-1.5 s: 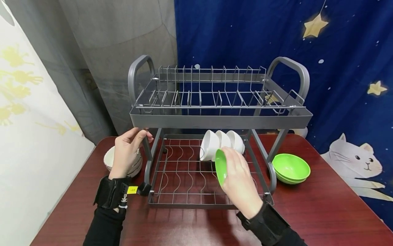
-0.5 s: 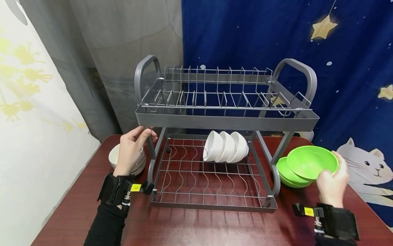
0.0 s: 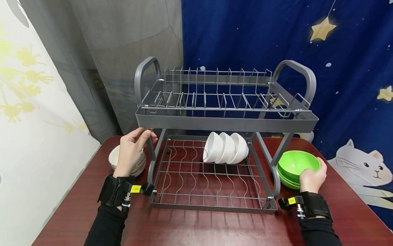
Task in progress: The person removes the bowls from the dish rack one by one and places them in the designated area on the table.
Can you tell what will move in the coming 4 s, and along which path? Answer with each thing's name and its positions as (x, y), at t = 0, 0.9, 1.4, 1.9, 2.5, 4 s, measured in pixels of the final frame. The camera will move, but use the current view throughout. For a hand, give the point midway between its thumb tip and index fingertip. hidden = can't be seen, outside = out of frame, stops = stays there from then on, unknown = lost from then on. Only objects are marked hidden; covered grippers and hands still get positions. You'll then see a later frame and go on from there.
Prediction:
right hand: (320, 165) (317, 172) (326, 164) (268, 149) (242, 128) (245, 132)

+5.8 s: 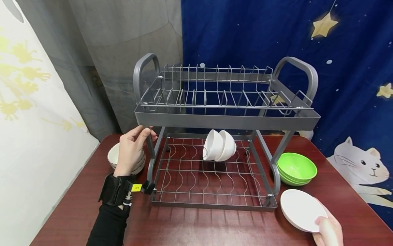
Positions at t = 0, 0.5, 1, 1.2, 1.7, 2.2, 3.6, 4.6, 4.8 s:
white bowl: (227, 146) (227, 146) (227, 146) (227, 146) (223, 148) (223, 147) (245, 151) (316, 204) (313, 207)

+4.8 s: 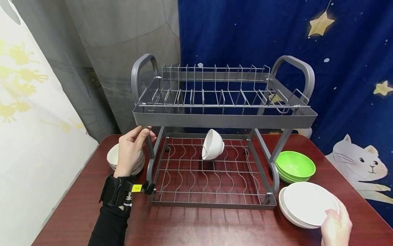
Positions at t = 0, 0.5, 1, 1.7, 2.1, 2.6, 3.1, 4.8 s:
white bowl: (311, 204) (305, 207) stops
white bowl: (213, 144) (213, 144) (213, 144) (213, 144) (209, 146) (208, 145) (208, 146) (322, 197)
right hand: (334, 202) (329, 207) (326, 209) (254, 157) (217, 130) (214, 132) (215, 131) (341, 197)

